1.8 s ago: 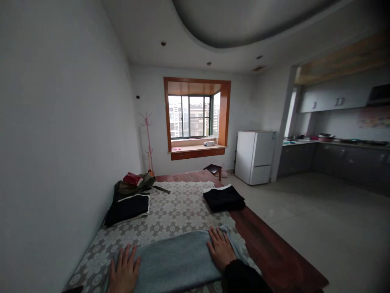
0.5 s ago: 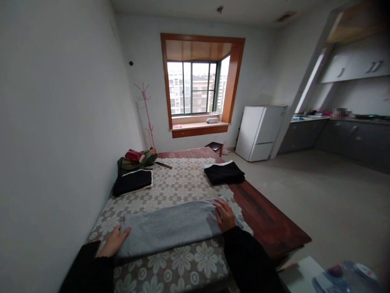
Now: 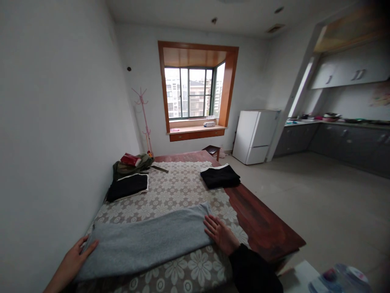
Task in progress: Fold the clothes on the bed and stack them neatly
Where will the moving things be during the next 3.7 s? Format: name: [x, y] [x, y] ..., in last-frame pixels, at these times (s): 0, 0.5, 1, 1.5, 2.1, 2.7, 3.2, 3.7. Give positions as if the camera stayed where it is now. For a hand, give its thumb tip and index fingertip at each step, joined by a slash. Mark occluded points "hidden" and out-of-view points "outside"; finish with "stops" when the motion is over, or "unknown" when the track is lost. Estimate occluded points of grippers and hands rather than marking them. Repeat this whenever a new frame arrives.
gray shirt: [149, 242] [185, 231] [189, 230] [186, 229] [187, 230] [200, 162] [213, 170] [217, 172]
left hand: [96, 240]/[91, 238] [171, 216]/[171, 205] [178, 240]/[180, 225] [179, 241]/[181, 224] [163, 221]/[160, 216] [186, 197]/[194, 202] stops
right hand: [217, 218]/[206, 214] [200, 206]/[192, 210] [205, 218]/[203, 208] [209, 219]/[208, 212] [206, 217]/[207, 212] [204, 152]/[201, 145] [223, 160]/[221, 156] [231, 167]/[228, 160]

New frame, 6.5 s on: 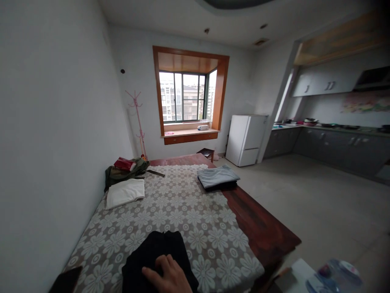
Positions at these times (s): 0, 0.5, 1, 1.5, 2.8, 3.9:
black T-shirt with patterned panel: [158, 259] [165, 271] [172, 277] [163, 206] [168, 238] [169, 241]
right hand: [148, 287]/[139, 272] [214, 247]/[209, 229] [228, 243]/[225, 228] [213, 192]/[210, 177] [208, 197]/[209, 200] [259, 230]/[256, 228]

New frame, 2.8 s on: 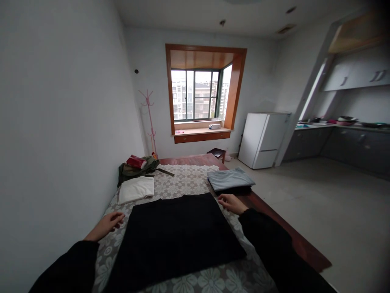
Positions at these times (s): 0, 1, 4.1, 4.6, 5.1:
black T-shirt with patterned panel: [175, 238] [176, 244] [179, 266] [180, 271] [180, 272]
right hand: [218, 202]/[219, 205] [280, 248]/[275, 244] outside outside [258, 292]/[260, 292]

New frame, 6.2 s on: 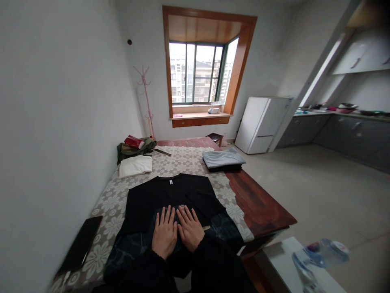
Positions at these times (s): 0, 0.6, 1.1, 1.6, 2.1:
left hand: [173, 223]/[176, 207] [174, 224]/[175, 209] [174, 225]/[176, 210] [175, 226]/[178, 211] [148, 212]/[150, 202]
right hand: [180, 224]/[176, 209] [181, 226]/[177, 210] [180, 227]/[176, 211] [180, 228]/[175, 211] [202, 200]/[198, 191]

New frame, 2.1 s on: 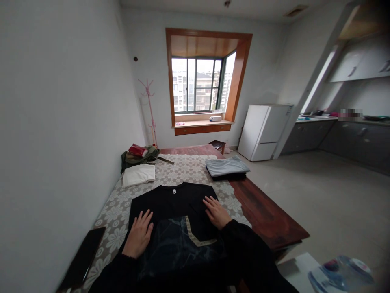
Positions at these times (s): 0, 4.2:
black T-shirt with patterned panel: [177, 228] [178, 245]
left hand: [151, 225]/[153, 214] [112, 216]/[110, 214]
right hand: [207, 212]/[202, 202] [233, 194]/[232, 192]

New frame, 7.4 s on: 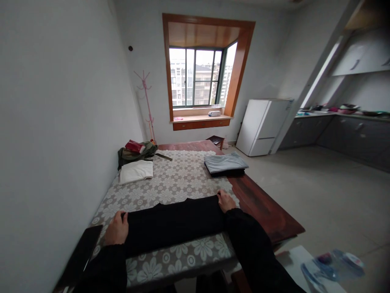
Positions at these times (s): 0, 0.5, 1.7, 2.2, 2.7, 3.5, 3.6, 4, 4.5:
black T-shirt with patterned panel: [174, 225] [173, 225] [173, 225] [175, 224] [164, 228] [190, 220] stops
left hand: [125, 214]/[125, 216] [175, 223]/[177, 210] [125, 239]/[122, 238] [131, 225]/[125, 214] [114, 223]/[105, 212] [170, 227]/[173, 216] [170, 229]/[174, 216] [169, 229]/[170, 213] [170, 229]/[170, 214]
right hand: [219, 196]/[217, 196] [180, 220]/[178, 207] [213, 210]/[212, 200] [220, 207]/[216, 199] [228, 202]/[222, 197] [205, 204]/[203, 192] [207, 206]/[205, 194] [209, 210]/[211, 199] [208, 210]/[211, 208]

